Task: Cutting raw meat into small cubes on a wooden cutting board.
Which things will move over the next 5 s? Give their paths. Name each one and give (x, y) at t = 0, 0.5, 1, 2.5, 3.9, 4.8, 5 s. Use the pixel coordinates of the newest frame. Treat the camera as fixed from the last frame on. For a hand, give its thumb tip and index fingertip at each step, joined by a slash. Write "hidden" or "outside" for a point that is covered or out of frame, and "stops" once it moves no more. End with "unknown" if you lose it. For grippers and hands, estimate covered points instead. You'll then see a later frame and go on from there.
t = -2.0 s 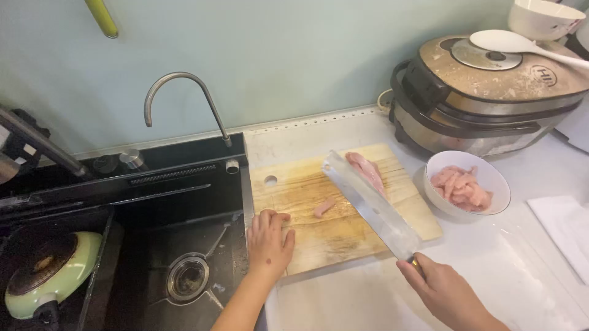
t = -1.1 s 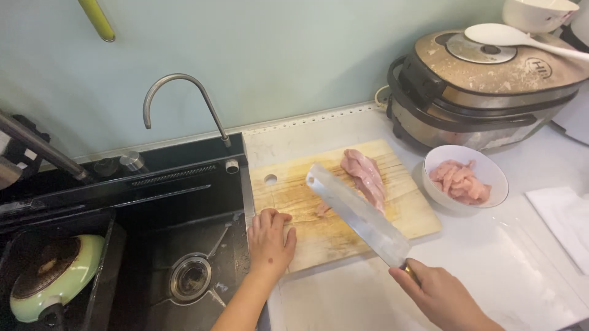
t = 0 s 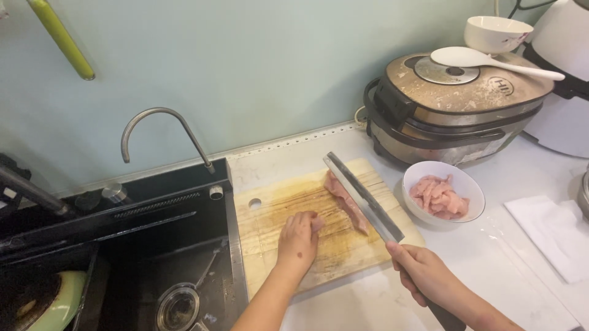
steel cleaver: (372, 206) (366, 231) (387, 218) (331, 222) (306, 205) (301, 206) (315, 206)
thick raw meat strip: (338, 191) (338, 191) (342, 190) (277, 224) (269, 225) (273, 223) (284, 219)
left hand: (313, 234)/(312, 216) (414, 188)/(404, 160) (329, 192)/(339, 179) (306, 206)/(300, 206) (300, 212)/(296, 209) (294, 215)/(289, 212) (284, 215)/(282, 214)
right hand: (392, 243)/(399, 272) (381, 261)/(389, 284) (396, 262)/(402, 264) (355, 244)/(357, 269) (321, 217)/(328, 241) (318, 217)/(323, 239) (333, 224)/(338, 248)

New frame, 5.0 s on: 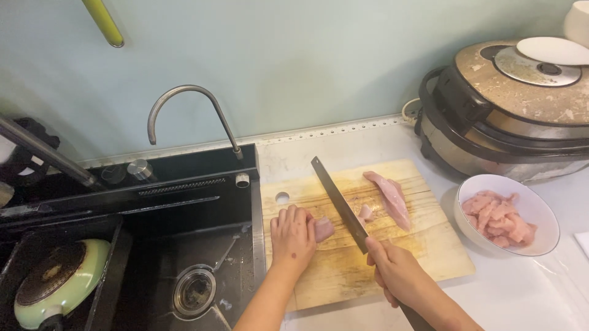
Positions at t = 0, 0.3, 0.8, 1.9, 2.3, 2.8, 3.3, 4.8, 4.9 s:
steel cleaver: (350, 217) (333, 237) (346, 215) (386, 215) (355, 225) (356, 225) (363, 219) (390, 208) (371, 214)
thick raw meat strip: (315, 231) (310, 231) (314, 232) (323, 244) (330, 230) (332, 230) (323, 226) (322, 231) (322, 232)
left hand: (314, 222)/(311, 220) (313, 225)/(308, 222) (306, 221)/(302, 220) (326, 234)/(319, 230) (322, 214)/(318, 213) (329, 224)/(322, 217) (312, 217)/(301, 211) (319, 229)/(317, 219) (316, 230)/(312, 220)
right hand: (370, 241)/(371, 268) (359, 260)/(361, 287) (364, 235)/(365, 262) (410, 234)/(408, 263) (382, 254)/(379, 281) (380, 252)/(378, 279) (389, 249)/(385, 275) (416, 229)/(408, 261) (401, 240)/(394, 268)

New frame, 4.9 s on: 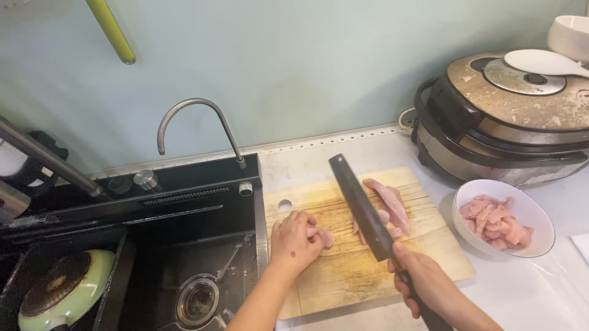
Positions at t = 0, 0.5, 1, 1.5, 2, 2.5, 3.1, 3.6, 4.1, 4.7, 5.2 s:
steel cleaver: (369, 219) (361, 225) (341, 239) (338, 225) (326, 240) (325, 229) (315, 230) (415, 216) (339, 248) (353, 240) (337, 230)
thick raw meat strip: (321, 237) (323, 218) (318, 226) (314, 233) (309, 233) (307, 233) (306, 238) hidden hidden hidden hidden
thin raw meat strip: (355, 225) (355, 225) (355, 225) (355, 225) (355, 225) (355, 225) (355, 225) hidden hidden (326, 233) (329, 232)
left hand: (315, 235)/(312, 226) (324, 222)/(319, 216) (315, 217)/(310, 216) (302, 218)/(299, 219) (305, 224)/(300, 223) (294, 222)/(292, 224) (306, 231)/(301, 228) (368, 220)/(356, 216) (298, 204)/(292, 209) (315, 232)/(311, 228) (327, 239)/(325, 235)
right hand: (398, 244)/(392, 273) (385, 246)/(382, 273) (363, 265)/(366, 291) (360, 243)/(362, 269) (346, 261)/(353, 289) (348, 251)/(351, 278) (336, 242)/(337, 268) (440, 244)/(433, 277) (367, 271)/(367, 299) (384, 267)/(384, 293) (357, 246)/(360, 272)

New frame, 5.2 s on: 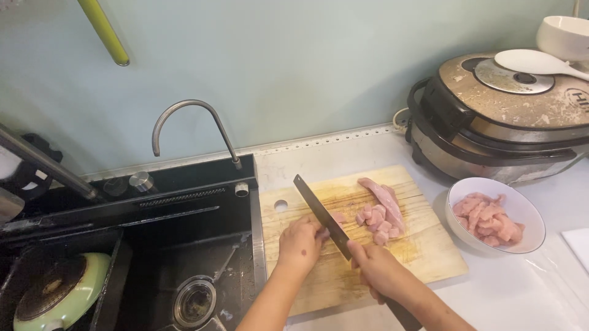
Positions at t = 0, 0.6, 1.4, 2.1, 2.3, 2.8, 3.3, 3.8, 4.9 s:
steel cleaver: (333, 228) (357, 249) (391, 246) (389, 281) (386, 264) (381, 247) (414, 240) (398, 246) (386, 264)
small raw meat cube: hidden hidden (328, 237) (327, 238) (327, 239) (351, 216) hidden hidden hidden
small raw meat cube: hidden hidden hidden hidden hidden hidden (359, 221) (336, 233) (329, 241)
left hand: (324, 237)/(322, 233) (304, 254)/(298, 242) (298, 250)/(295, 246) (312, 240)/(308, 223) (323, 241)/(314, 227) (357, 224)/(351, 210) (354, 189)/(357, 178) (330, 239)/(336, 216) (301, 260)/(294, 238)
right hand: (353, 244)/(357, 269) (395, 302)/(405, 305) (427, 308)/(436, 330) (426, 323)/outside (420, 306)/outside (411, 290)/(419, 323) (439, 295)/(444, 325) (430, 296)/(434, 327) (423, 322)/outside

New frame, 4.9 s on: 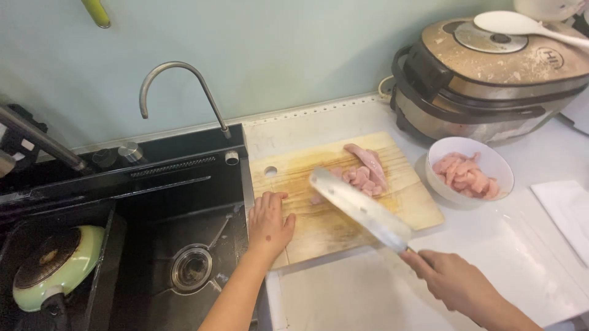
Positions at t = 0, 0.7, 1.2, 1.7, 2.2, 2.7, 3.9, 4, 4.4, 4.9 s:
steel cleaver: (370, 215) (368, 210) (367, 226) (363, 186) (347, 178) (384, 183) (369, 204) (365, 230) (370, 236) (364, 205)
small raw meat cube: hidden hidden hidden hidden hidden (335, 165) (304, 189) stops
left hand: (291, 216)/(283, 196) (290, 214)/(283, 196) (291, 211)/(284, 193) (313, 206)/(309, 187) (444, 157)/(430, 132) (330, 182)/(326, 162) (286, 210)/(283, 196) stops
right hand: (403, 261)/(415, 288) (401, 258)/(417, 280) (400, 258)/(418, 283) (395, 220)/(406, 250) (384, 223)/(396, 253) (411, 219)/(416, 249) (393, 257)/(409, 275) (394, 268)/(415, 278) (397, 272)/(414, 293) (387, 253)/(404, 272)

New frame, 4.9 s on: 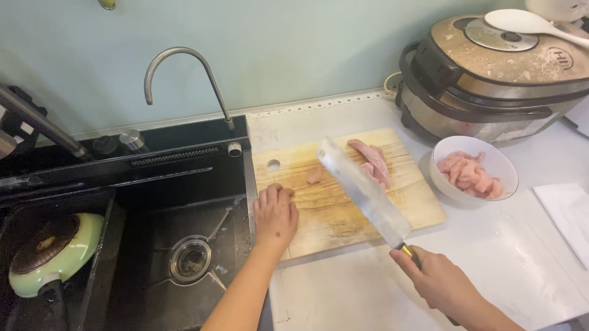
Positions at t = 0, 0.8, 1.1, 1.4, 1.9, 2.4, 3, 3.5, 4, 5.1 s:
steel cleaver: (372, 200) (366, 207) (382, 187) (377, 200) (365, 201) (397, 194) (385, 188) (368, 218) (375, 193) (383, 180)
small raw meat cube: (315, 177) (313, 179) (321, 174) (320, 164) (430, 130) hidden hidden hidden hidden hidden
small raw meat cube: hidden hidden hidden hidden hidden (346, 172) (316, 186) (316, 186) (316, 186) (334, 191)
left hand: (293, 205)/(292, 193) (303, 182)/(300, 174) (318, 179)/(317, 177) (308, 177)/(307, 166) (425, 154)/(418, 147) (342, 180)/(347, 162) (308, 200)/(298, 173) (294, 206)/(289, 190) (293, 209)/(290, 195) (327, 197)/(331, 182)
right hand: (394, 250)/(410, 269) (385, 245)/(410, 271) (404, 225)/(412, 256) (397, 239)/(406, 267) (380, 234)/(389, 260) (418, 236)/(424, 263) (408, 247)/(420, 266) (391, 260)/(412, 278) (401, 245)/(413, 269) (409, 218)/(414, 248)

